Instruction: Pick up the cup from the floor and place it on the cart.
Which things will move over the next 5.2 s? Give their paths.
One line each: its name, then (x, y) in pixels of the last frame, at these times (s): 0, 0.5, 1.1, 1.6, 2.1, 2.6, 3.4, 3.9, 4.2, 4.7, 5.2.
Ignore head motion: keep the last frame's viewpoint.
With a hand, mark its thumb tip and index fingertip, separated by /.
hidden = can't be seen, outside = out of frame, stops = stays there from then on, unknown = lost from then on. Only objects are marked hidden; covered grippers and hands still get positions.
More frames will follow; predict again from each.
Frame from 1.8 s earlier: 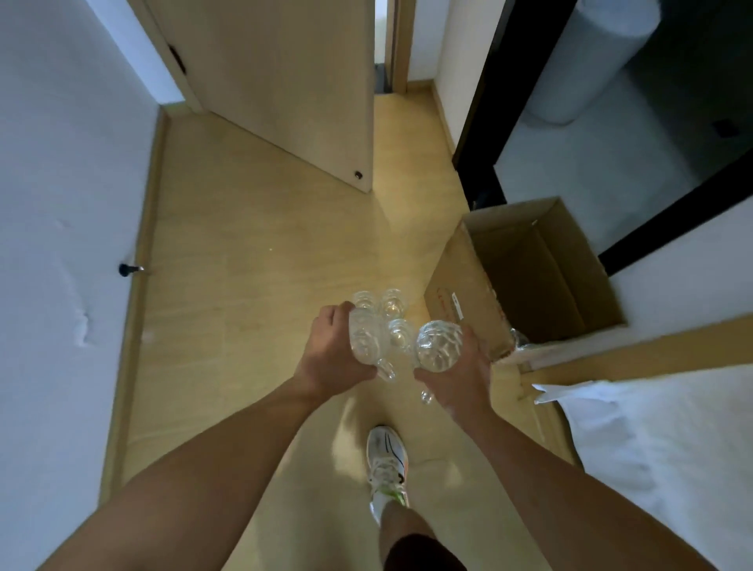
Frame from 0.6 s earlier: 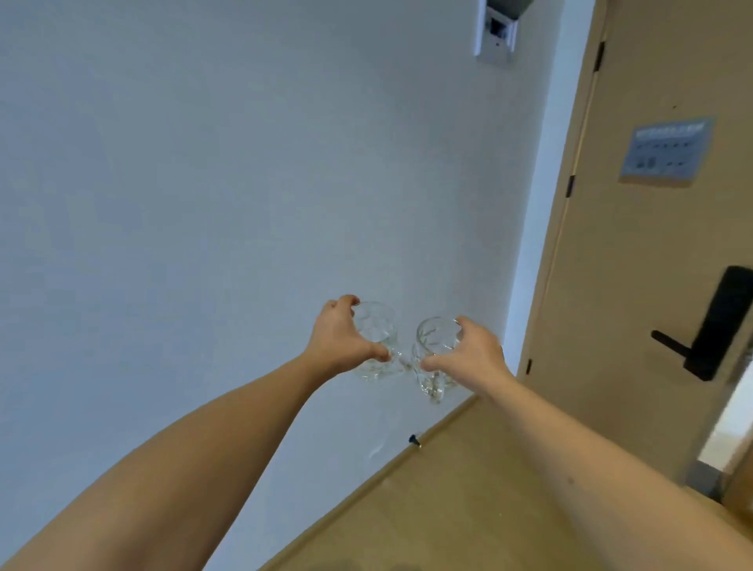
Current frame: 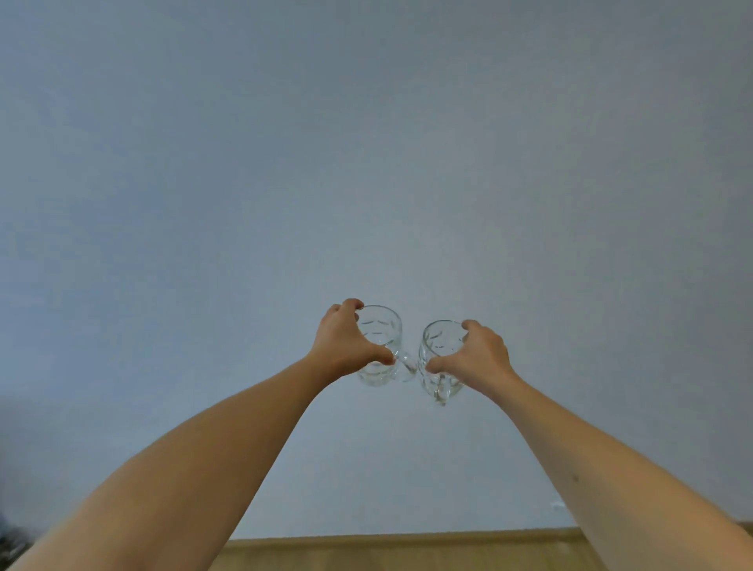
clear glass mug: (380, 345) (102, 381) outside outside outside outside outside outside outside outside outside
clear glass mug: (444, 357) (190, 378) outside outside outside outside outside outside outside outside outside
left hand: (394, 357)/(362, 304) (114, 390)/(82, 337) outside outside outside outside outside outside outside outside outside
right hand: (425, 366)/(459, 334) (162, 391)/(216, 348) outside outside outside outside outside outside outside outside outside

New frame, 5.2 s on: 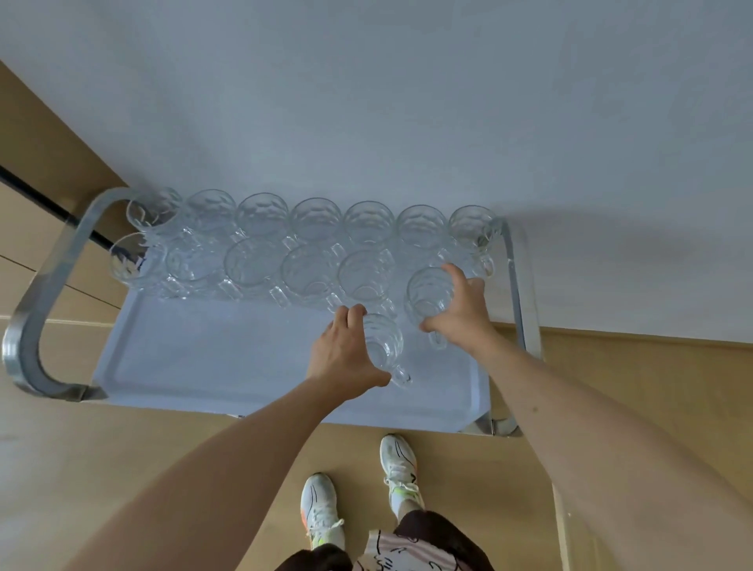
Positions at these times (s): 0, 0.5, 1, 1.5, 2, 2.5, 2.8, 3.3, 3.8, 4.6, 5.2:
clear glass mug: (380, 343) (380, 343) (379, 342) (372, 344) (323, 346) (181, 329) (142, 319) (132, 312) (124, 316) hidden hidden
clear glass mug: (431, 297) (419, 284) (423, 280) (423, 280) (423, 280) (423, 280) (423, 280) (423, 280) (423, 280) (423, 280) hidden
left hand: (388, 379)/(364, 314) (389, 379)/(362, 313) (390, 379)/(363, 312) (362, 385)/(337, 310) (255, 375)/(221, 332) (129, 389)/(86, 353) (115, 387)/(76, 357) (128, 377)/(94, 350) (116, 375)/(81, 347) (172, 281)/(147, 223) (642, 397)/(666, 304)
right hand: (418, 325)/(444, 263) (411, 313)/(437, 256) (416, 323)/(460, 271) (354, 375)/(397, 309) (304, 385)/(342, 320) (160, 371)/(198, 299) (124, 358)/(158, 290) (112, 350)/(152, 284) (100, 354)/(146, 284) (217, 294)/(261, 242) (667, 430)/outside

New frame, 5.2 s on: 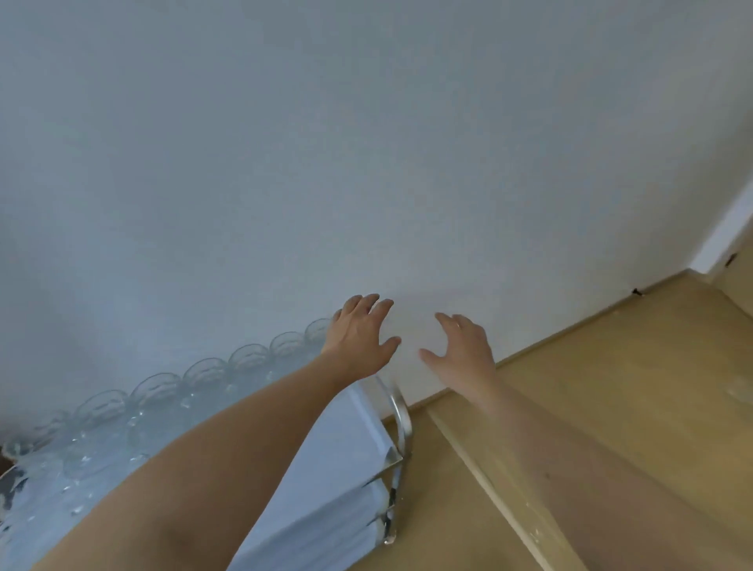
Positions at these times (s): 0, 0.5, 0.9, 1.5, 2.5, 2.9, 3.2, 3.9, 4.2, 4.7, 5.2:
left hand: (399, 335)/(387, 299) (694, 363)/(680, 316) outside outside outside outside outside outside outside outside outside/(746, 373)
right hand: (420, 345)/(440, 311) (710, 391)/(742, 364) outside outside outside outside outside outside outside outside outside

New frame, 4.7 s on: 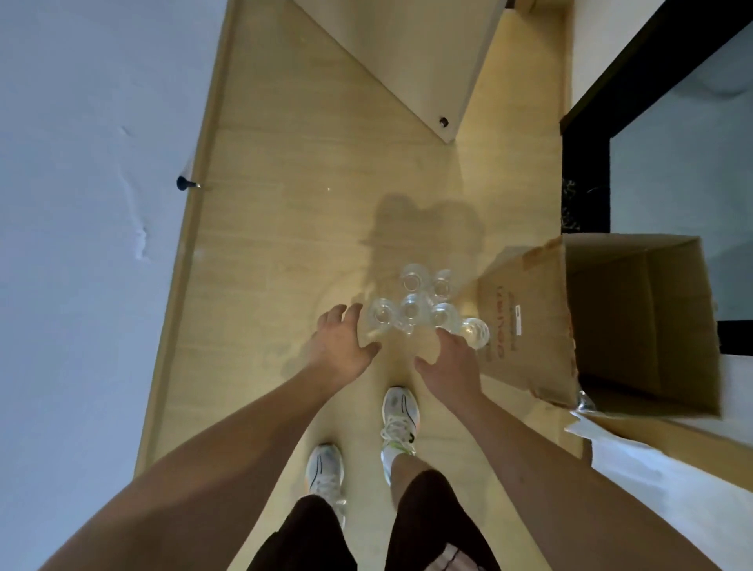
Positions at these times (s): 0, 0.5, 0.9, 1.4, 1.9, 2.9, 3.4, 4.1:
clear glass mug: (381, 313) (381, 313) (381, 313) (383, 314) (381, 313) (356, 299) hidden hidden
clear glass mug: (412, 310) (412, 310) (412, 310) (417, 306) (416, 317) (428, 316) (359, 1) hidden
left hand: (380, 342)/(355, 303) (384, 349)/(374, 329) (396, 340)/(390, 333) (403, 327)/(404, 332) (393, 332)/(397, 333) (357, 325)/(358, 341) unknown
right hand: (413, 357)/(438, 331) (403, 346)/(420, 334) (403, 336)/(412, 327) (406, 331)/(404, 332) (408, 342)/(409, 341) (410, 345)/(422, 345) outside/(330, 11) unknown

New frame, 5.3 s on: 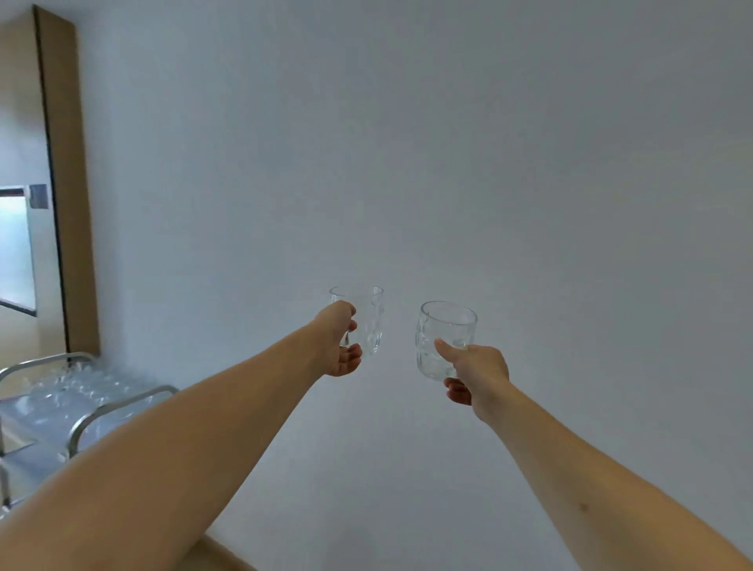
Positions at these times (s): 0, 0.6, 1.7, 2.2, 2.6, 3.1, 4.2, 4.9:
clear glass mug: (358, 320) (116, 338) outside outside outside outside outside outside
clear glass mug: (446, 340) (200, 345) outside outside outside outside outside outside
left hand: (354, 318)/(357, 330) (106, 336)/(109, 350) outside outside outside outside outside outside
right hand: (432, 341)/(448, 348) (190, 348)/(216, 352) outside/(4, 360) outside outside outside outside outside

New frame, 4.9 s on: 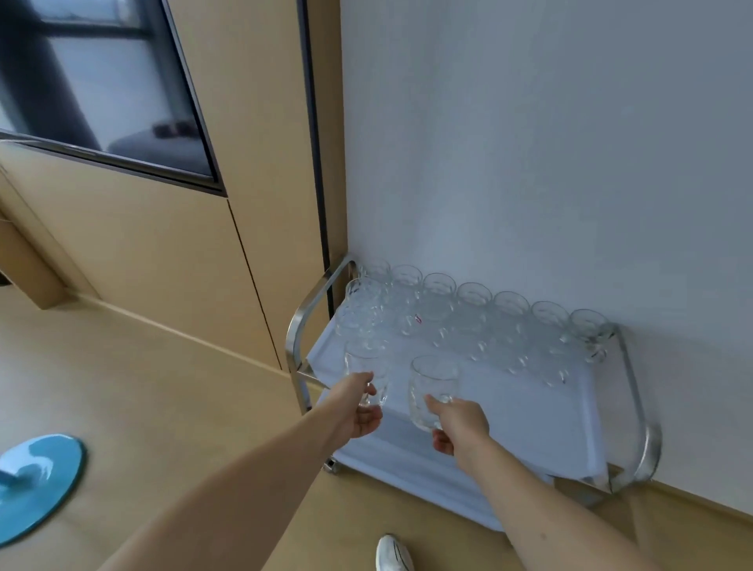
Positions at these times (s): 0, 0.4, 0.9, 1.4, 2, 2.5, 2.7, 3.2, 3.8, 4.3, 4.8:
clear glass mug: (352, 324) (352, 324) (352, 324) (352, 324) (352, 324) (363, 318) (363, 318) (362, 316) (354, 307) stops
clear glass mug: (367, 371) (390, 347) (397, 345) (402, 344) (402, 344) (397, 339) (396, 333) (392, 326) (400, 321) stops
clear glass mug: (433, 390) (441, 363) (445, 353) (443, 355) (446, 341) (446, 341) (446, 341) (446, 341) (441, 344) (438, 347) (431, 335)
left hand: (373, 376)/(373, 393) (397, 363)/(401, 379) (401, 368)/(409, 381) (417, 368)/(400, 381) (399, 363)/(391, 303) (365, 338)/(352, 293) (358, 336)/(349, 300) (363, 339)/(349, 298) (384, 341)/(377, 295) (397, 344)/(392, 309) (398, 345)/(391, 311)
right hand: (423, 396)/(438, 406) (435, 377)/(442, 392) (438, 381)/(445, 398) (438, 382)/(450, 395) (412, 361)/(445, 331) (390, 357)/(410, 319) (389, 352)/(409, 318) (386, 350)/(404, 311) (408, 348)/(429, 316) (425, 372)/(458, 333) (419, 360)/(451, 324)

